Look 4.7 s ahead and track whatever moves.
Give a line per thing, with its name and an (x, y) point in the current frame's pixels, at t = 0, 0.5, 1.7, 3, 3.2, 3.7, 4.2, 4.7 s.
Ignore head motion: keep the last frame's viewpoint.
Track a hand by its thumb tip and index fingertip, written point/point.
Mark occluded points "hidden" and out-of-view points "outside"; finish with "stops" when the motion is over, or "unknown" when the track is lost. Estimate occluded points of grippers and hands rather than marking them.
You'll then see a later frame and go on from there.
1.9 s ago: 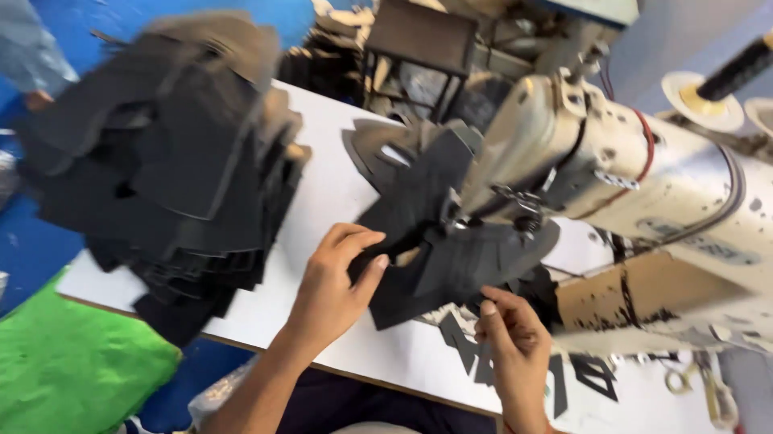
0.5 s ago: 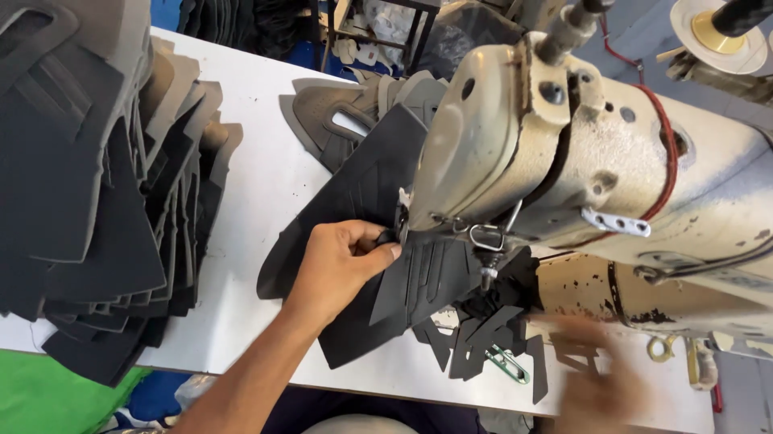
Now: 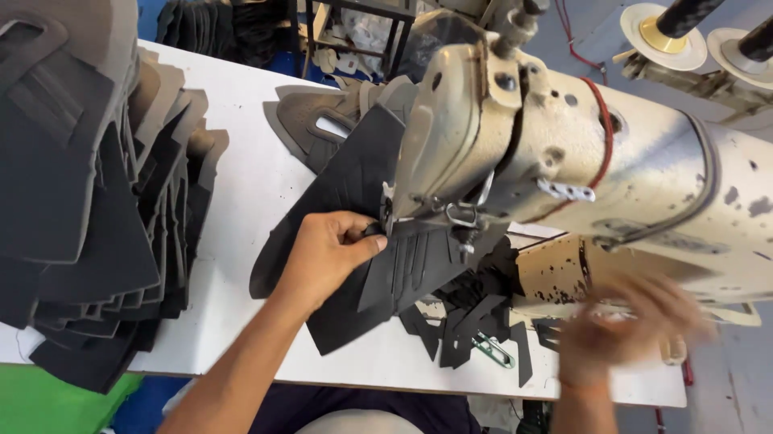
black shoe upper: (399, 271) (385, 273) (374, 275) (373, 261) (375, 259) (373, 256) (366, 246) (353, 228)
black shoe upper: (338, 193) (300, 224) (321, 143) stops
left hand: (383, 242)/(379, 234) (373, 243)/(366, 231) (363, 240)/(360, 239) (372, 235)/(372, 224) (372, 236)/(370, 229) (371, 247)/(369, 237) (365, 241)/(371, 212) (369, 227)/(381, 199)
right hand: (582, 277)/(588, 268) (377, 191)/(351, 147) (472, 199)/(479, 182) (374, 276)/(394, 249) (376, 273)/(396, 241) (388, 267)/(399, 233) (394, 253)/(399, 223) (390, 240)/(398, 224)

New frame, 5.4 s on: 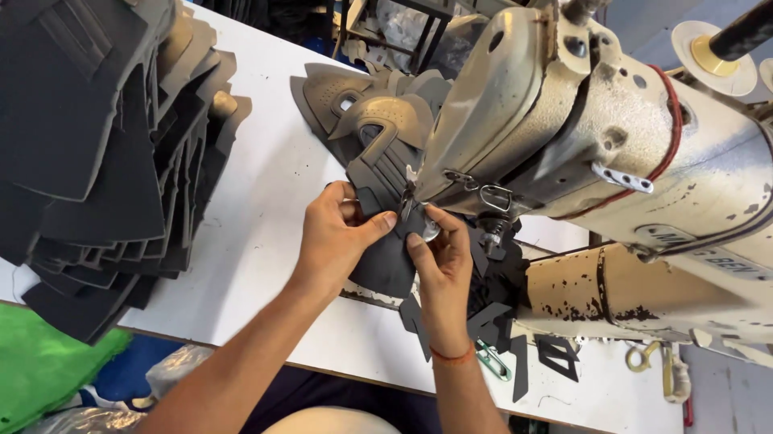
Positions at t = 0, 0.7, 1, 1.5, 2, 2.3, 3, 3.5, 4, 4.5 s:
black shoe upper: (386, 193) (382, 180) (384, 181) (387, 198) (366, 281) (358, 277) (359, 250) (353, 243) (343, 209) (373, 177)
left hand: (391, 215)/(376, 201) (393, 204)/(373, 194) (395, 205)/(374, 195) (385, 155)/(397, 124) (387, 252)/(360, 239) (393, 236)/(381, 230) (393, 227)/(392, 209) (395, 207)/(397, 192) (400, 181)/(409, 153) (394, 202)/(400, 211)
right hand: (413, 240)/(426, 213) (417, 222)/(421, 204) (418, 223)/(423, 203) (422, 219)/(419, 213) (417, 282)/(431, 247) (397, 278)/(414, 242) (409, 254)/(416, 229) (414, 245)/(411, 240) (411, 243)/(413, 231) (441, 280)/(449, 266)

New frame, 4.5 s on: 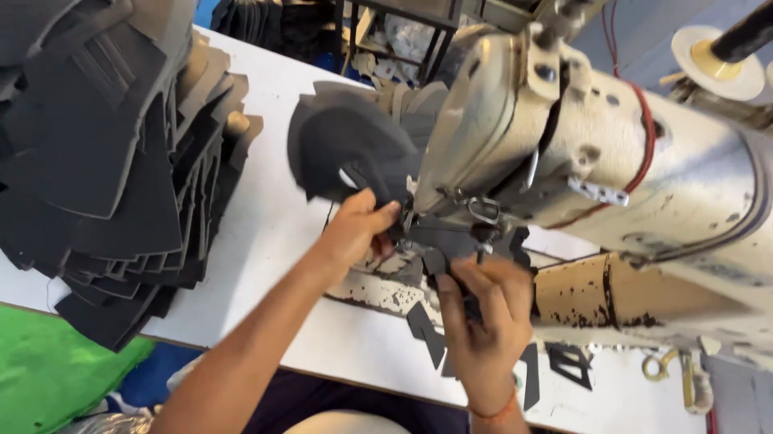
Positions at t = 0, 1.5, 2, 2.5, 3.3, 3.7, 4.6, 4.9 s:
black shoe upper: (85, 84) (85, 84) (85, 84) (64, 67) (321, 291) (381, 346) (447, 365) (437, 377)
left hand: (395, 198)/(402, 207) (337, 208)/(324, 196) (321, 197)/(313, 185) (75, 146)/(48, 147) (291, 381)/(281, 360) (326, 385)/(324, 369) (400, 415)/(405, 387) (404, 427)/(408, 399)
right hand: (442, 274)/(449, 260) (583, 355)/(608, 357) unknown

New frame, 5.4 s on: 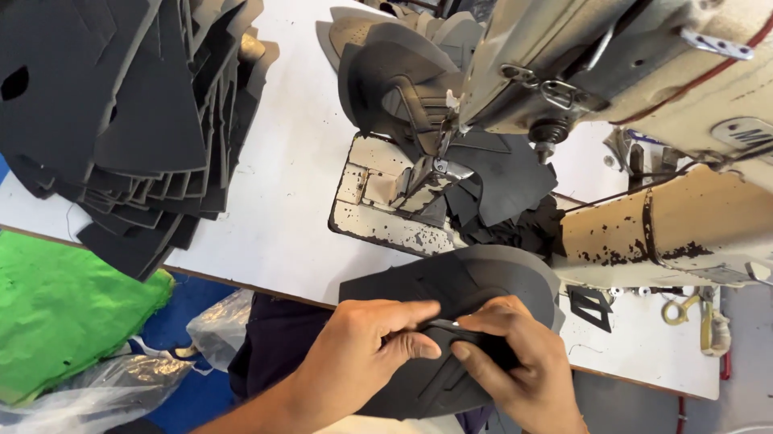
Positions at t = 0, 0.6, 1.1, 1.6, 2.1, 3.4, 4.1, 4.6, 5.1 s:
black shoe upper: (417, 108) (417, 108) (417, 108) (417, 108) (417, 108) (417, 108) (401, 97) (425, 51) (460, 3)
black shoe upper: (453, 325) (448, 328) (446, 339) (482, 338) (455, 177) (466, 178) (470, 182) (450, 176) (448, 188)
left hand: (436, 349)/(435, 304) (427, 354)/(443, 337) (435, 348)/(438, 338) (460, 351)/(459, 346) (441, 167)/(437, 168) (442, 155)/(441, 150) (445, 150)/(437, 138) (443, 152)/(436, 144) (442, 159)/(430, 165)
right hand: (456, 350)/(468, 323) (456, 358)/(468, 345) (470, 346)/(468, 332) (484, 356)/(498, 345) (469, 184)/(474, 155) (632, 219)/(674, 193) (510, 106)/(517, 106) (529, 76)/(534, 85) (492, 212)/(502, 185)

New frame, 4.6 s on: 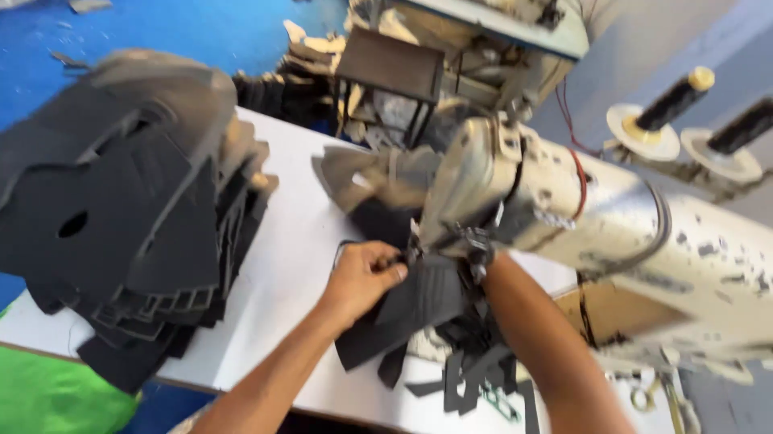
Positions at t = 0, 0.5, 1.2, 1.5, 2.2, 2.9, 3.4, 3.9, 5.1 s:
black shoe upper: (411, 301) (411, 312) (403, 312) (406, 302) (401, 288) (401, 273) (406, 243) (407, 241) (390, 323)
left hand: (408, 276)/(403, 268) (407, 282)/(399, 285) (408, 280)/(404, 276) (411, 285)/(407, 281) (406, 272)/(408, 259) (411, 284)/(408, 270) (407, 255)/(398, 248) (411, 254)/(402, 248) (414, 288)/(405, 286)
right hand: (471, 210)/(478, 214) (452, 326)/(458, 301) (412, 313)/(431, 292) (419, 306)/(436, 278) (418, 294)/(432, 268) (432, 289)/(436, 278) (424, 302)/(437, 273) (422, 301)/(440, 272) (423, 321)/(433, 290)

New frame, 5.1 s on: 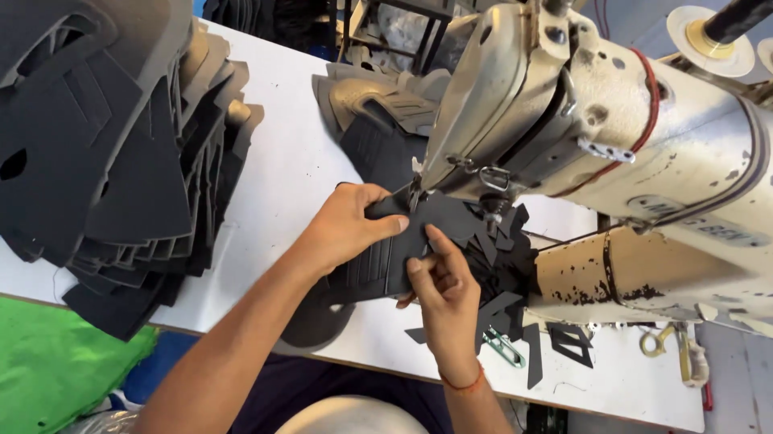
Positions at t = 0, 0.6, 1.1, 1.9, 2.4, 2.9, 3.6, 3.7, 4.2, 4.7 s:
black shoe upper: (374, 263) (373, 249) (366, 242) (356, 198) (352, 191) (376, 160) (368, 154) (366, 159) (374, 163) (394, 179)
left hand: (403, 225)/(393, 222) (392, 215)/(377, 198) (388, 211)/(375, 184) (407, 176)/(414, 151) (397, 247)/(391, 243) (398, 193)/(398, 206) (400, 185)/(389, 200) (400, 187)/(391, 204) (370, 213)/(368, 218) (345, 187)/(347, 181)
right hand: (412, 262)/(426, 228) (412, 255)/(419, 227) (413, 240)/(417, 219) (411, 225)/(419, 220) (408, 237)/(418, 209) (458, 265)/(461, 243) (679, 297)/(700, 304) (655, 313)/(689, 321) (643, 336)/(677, 349) (416, 325)/(421, 314)

